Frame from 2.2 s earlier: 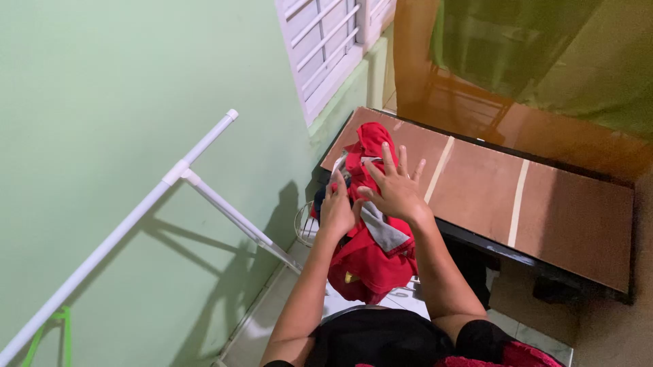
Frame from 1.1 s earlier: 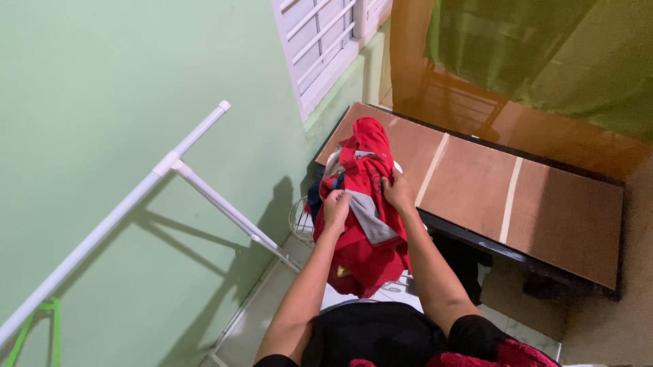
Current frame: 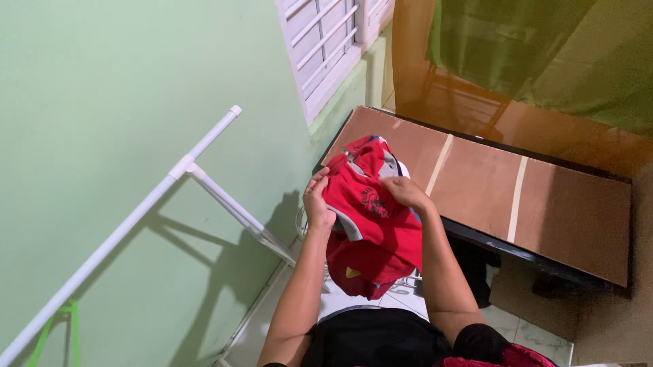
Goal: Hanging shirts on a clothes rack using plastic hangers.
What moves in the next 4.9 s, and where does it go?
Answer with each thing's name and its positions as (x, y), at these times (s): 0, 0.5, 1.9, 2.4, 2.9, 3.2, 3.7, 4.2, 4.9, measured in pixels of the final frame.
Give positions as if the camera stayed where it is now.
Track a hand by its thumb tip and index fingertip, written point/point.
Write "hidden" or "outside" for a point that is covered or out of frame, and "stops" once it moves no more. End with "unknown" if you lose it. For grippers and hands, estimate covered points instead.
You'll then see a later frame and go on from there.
red polo shirt with grey sleeves: (369, 204) (365, 220) (236, 328) (177, 358) outside (191, 347) outside (160, 348) (194, 363)
left hand: (325, 178)/(325, 170) (324, 203)/(329, 192) (205, 263)/(204, 254) (180, 255)/(175, 245) (266, 322)/(273, 303) (256, 297)/(264, 287) (231, 279)/(230, 268) (227, 271)/(226, 267) (233, 272)/(232, 264)
right hand: (381, 179)/(380, 189) (374, 205)/(380, 177) (312, 214)/(305, 214) (284, 231)/(278, 230) (242, 231)/(235, 235) (249, 215)/(242, 219) (238, 275)/(236, 271) (231, 282)/(231, 269) (245, 272)/(252, 268)

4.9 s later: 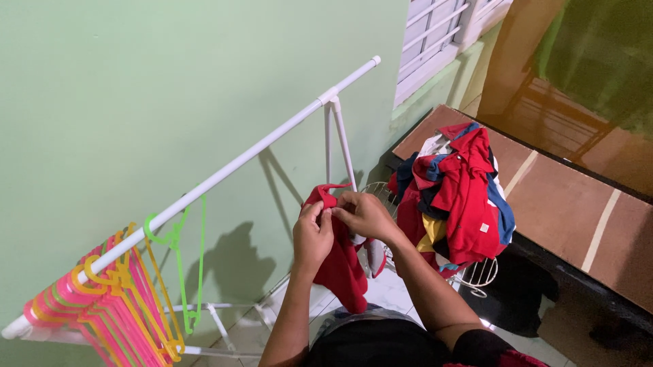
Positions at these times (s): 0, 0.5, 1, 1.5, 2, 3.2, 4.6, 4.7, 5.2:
red polo shirt with grey sleeves: (339, 245) (328, 228) (323, 241) (324, 242) (317, 245) (330, 248) (343, 267) (341, 265) (317, 246)
left hand: (328, 209)/(326, 203) (318, 204)/(318, 197) (307, 220)/(311, 206) (298, 210)/(312, 204) (297, 211)/(308, 207) (287, 208)/(295, 206) (326, 234)/(329, 230) (323, 230)/(326, 231) (299, 225)/(298, 223)
right hand: (336, 212)/(341, 211) (338, 207)/(335, 197) (339, 192)/(336, 196) (338, 231)/(330, 227) (330, 215)/(319, 203) (338, 212)/(342, 209) (329, 228)/(325, 226) (335, 233)/(332, 223) (367, 215)/(371, 205)

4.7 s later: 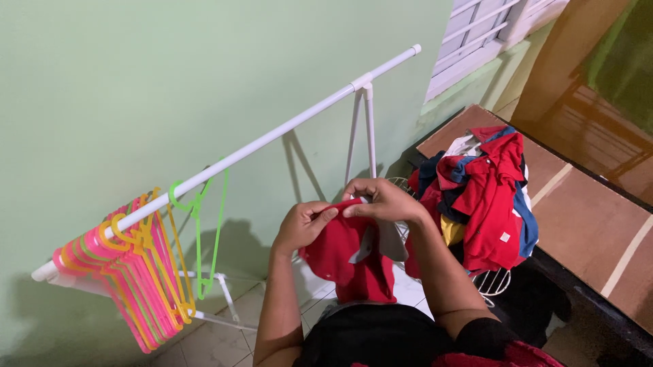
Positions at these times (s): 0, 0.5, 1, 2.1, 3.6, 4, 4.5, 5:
red polo shirt with grey sleeves: (349, 248) (327, 226) (322, 234) (331, 237) (318, 210) (321, 202) (338, 195) (331, 205)
green plastic hanger: (205, 224) (205, 224) (205, 224) (205, 224) (205, 224) (205, 224) (205, 224) (228, 191)
left hand: (335, 212)/(338, 213) (313, 203)/(312, 201) (302, 208)/(302, 203) (332, 199)/(332, 192) (297, 186)/(295, 174) (289, 198)/(279, 178) (213, 211)/(198, 205) (241, 207)/(243, 203)
right hand: (347, 215)/(345, 205) (380, 202)/(385, 193) (387, 180)/(387, 179) (340, 200)/(340, 205) (335, 186)/(323, 176) (325, 166)/(312, 148) (333, 163)/(328, 145) (328, 172)/(317, 163)

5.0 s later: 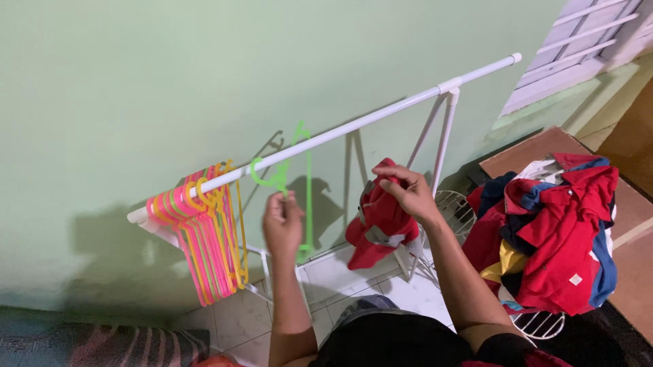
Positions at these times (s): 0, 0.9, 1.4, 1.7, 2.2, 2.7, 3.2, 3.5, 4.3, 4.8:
red polo shirt with grey sleeves: (382, 216) (387, 237) (399, 239) (390, 234) (385, 230) (378, 231) (396, 219) (403, 213) (393, 214) (434, 204)
green plastic hanger: (294, 186) (391, 204) (397, 231) (413, 226) (417, 226) (412, 222) (422, 204) (428, 202) (456, 190) (478, 191)
left hand: (292, 199)/(294, 195) (346, 209)/(349, 209) (377, 216)/(374, 194) (360, 192)/(359, 193) (351, 201)/(358, 195) (341, 194)/(349, 188) (374, 188)/(372, 184) (390, 190)/(387, 191) (426, 196)/(424, 187) (431, 195)/(418, 170)
right hand: (385, 182)/(376, 170) (410, 197)/(403, 203) (418, 224)/(418, 232) (436, 224)/(437, 228) (437, 218)/(438, 219) (429, 216)/(432, 215) (428, 200)/(427, 198) (425, 198)/(424, 196) (438, 190)/(431, 186) (458, 186)/(447, 178)

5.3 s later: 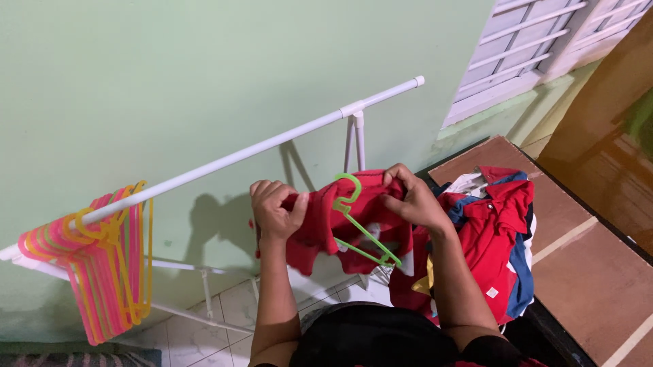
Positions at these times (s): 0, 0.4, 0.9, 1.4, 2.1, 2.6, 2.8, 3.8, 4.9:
red polo shirt with grey sleeves: (342, 224) (318, 220) (309, 205) (311, 213) (326, 205) (336, 196) (336, 194) (336, 191) (348, 182)
green plastic hanger: (345, 218) (323, 198) (309, 175) (315, 178) (328, 167) (334, 157) (340, 151) stops
left hand: (309, 193)/(294, 201) (300, 191)/(274, 192) (283, 174)/(261, 181) (292, 177)/(274, 179) (293, 159)/(292, 160) (332, 152)/(320, 125) (328, 147)/(332, 135) (322, 176)/(321, 176) (346, 178)/(349, 168)
right hand: (382, 197)/(388, 185) (387, 193)/(388, 179) (374, 179)/(377, 180) (346, 185)/(352, 173) (364, 185)/(370, 178) (367, 175)/(374, 171) (360, 168)/(365, 158) (374, 184)/(382, 173) (360, 186)/(358, 190)

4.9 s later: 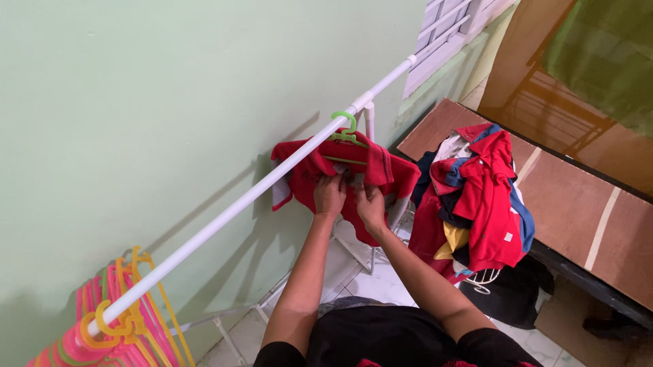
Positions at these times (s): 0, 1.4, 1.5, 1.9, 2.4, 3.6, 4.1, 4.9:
red polo shirt with grey sleeves: (345, 183) (343, 196) stops
left hand: (343, 180)/(343, 169) (345, 215)/(342, 212) (344, 215)/(340, 211) (345, 216)/(343, 212) (344, 214)/(341, 213) (340, 195)/(341, 195) (338, 193)/(337, 193) (343, 207)/(339, 197)
right hand: (358, 184)/(356, 188) (356, 214)/(354, 215) (355, 218)/(352, 218) (352, 217)/(351, 215) (348, 217)/(346, 213) (356, 198)/(355, 195) (346, 202)/(345, 201) (346, 195)/(345, 197)

